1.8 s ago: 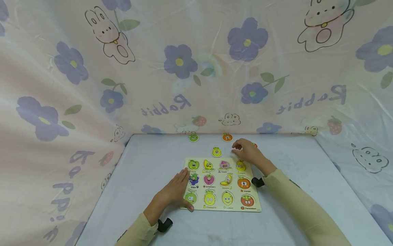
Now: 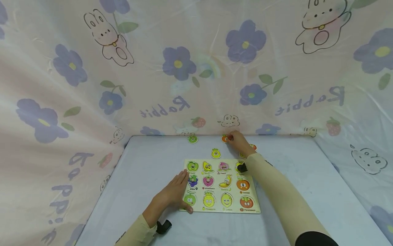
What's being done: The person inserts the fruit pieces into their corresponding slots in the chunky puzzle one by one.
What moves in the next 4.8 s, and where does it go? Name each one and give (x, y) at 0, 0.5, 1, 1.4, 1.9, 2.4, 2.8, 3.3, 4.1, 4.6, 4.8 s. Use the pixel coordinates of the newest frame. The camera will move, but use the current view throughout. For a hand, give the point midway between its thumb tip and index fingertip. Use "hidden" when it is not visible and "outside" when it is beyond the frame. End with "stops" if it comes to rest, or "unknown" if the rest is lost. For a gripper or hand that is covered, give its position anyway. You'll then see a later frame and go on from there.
orange fruit puzzle piece: (225, 139) (226, 139) (226, 142) (225, 145) (225, 146) (225, 148) (226, 153) (229, 159) (239, 173) (242, 182) (242, 183)
right hand: (229, 140) (227, 140) (228, 143) (227, 144) (227, 146) (227, 150) (228, 155) (232, 161) (240, 174) (244, 183) (244, 184)

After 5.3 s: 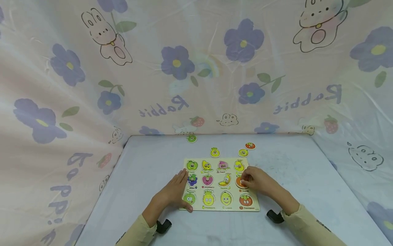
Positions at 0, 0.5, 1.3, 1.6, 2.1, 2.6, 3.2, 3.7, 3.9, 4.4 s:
right hand: (244, 184) (244, 185) (244, 182) (246, 183) (248, 190) stops

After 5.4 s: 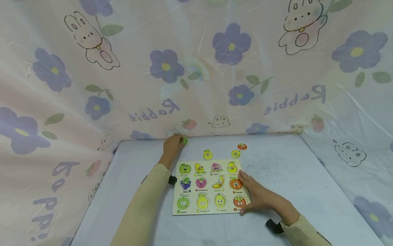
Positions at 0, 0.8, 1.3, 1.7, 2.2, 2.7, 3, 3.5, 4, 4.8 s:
green melon puzzle piece: (184, 141) (183, 143) (182, 145) (182, 148) (184, 153) (185, 162) (186, 169) (187, 186) (185, 196) (184, 201)
left hand: (185, 142) (183, 143) (182, 146) (183, 148) (185, 154) (187, 162) (186, 170) (188, 186) (187, 196) (187, 202)

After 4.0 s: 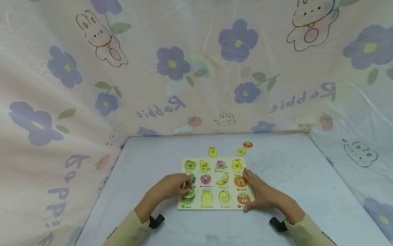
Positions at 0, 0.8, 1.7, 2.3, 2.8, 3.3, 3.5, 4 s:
left hand: (192, 192) (191, 198) (191, 200) (194, 192) (199, 173) (204, 159) (206, 156) (211, 151)

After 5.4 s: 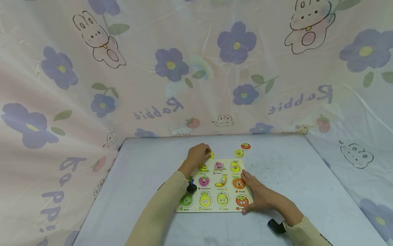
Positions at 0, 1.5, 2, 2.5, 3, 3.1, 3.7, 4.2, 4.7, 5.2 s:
yellow pineapple puzzle piece: (211, 154) (205, 154) (203, 157) (204, 163) (203, 170) (204, 172) (204, 184) (204, 194) (206, 198) (206, 200)
left hand: (213, 155) (206, 153) (204, 157) (205, 163) (205, 171) (205, 173) (205, 185) (206, 194) (207, 198) (208, 201)

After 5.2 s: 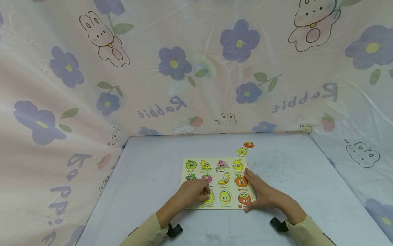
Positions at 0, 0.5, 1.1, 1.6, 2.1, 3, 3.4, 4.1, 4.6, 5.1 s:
left hand: (210, 198) (211, 199) (211, 199) (211, 199) (204, 192) (192, 187) (191, 192) (191, 193) unknown

